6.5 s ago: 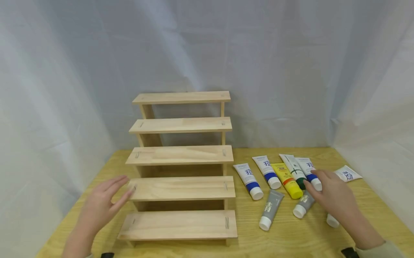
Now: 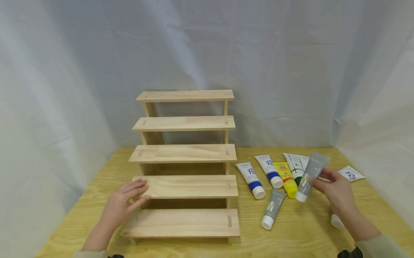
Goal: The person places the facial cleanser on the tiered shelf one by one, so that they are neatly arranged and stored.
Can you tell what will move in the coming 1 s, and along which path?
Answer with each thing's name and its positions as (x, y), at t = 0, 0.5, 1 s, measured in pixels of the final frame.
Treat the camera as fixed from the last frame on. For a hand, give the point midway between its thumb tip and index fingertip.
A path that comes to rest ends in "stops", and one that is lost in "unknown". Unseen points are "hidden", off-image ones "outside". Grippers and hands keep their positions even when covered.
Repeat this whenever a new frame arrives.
gray facial cleanser tube: (310, 176) (296, 155) (279, 135)
right hand: (302, 171) (287, 151) (271, 134)

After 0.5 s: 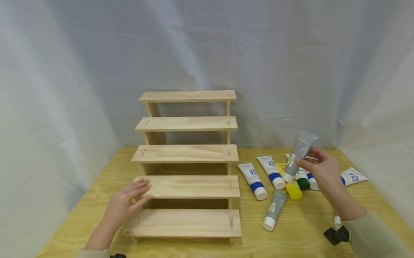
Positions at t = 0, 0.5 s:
gray facial cleanser tube: (298, 156) (281, 136)
right hand: (290, 152) (273, 134)

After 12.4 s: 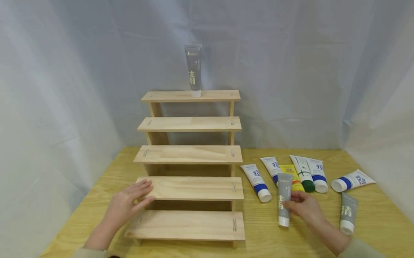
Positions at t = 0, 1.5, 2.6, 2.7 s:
gray facial cleanser tube: hidden (273, 159) (242, 137) (239, 136)

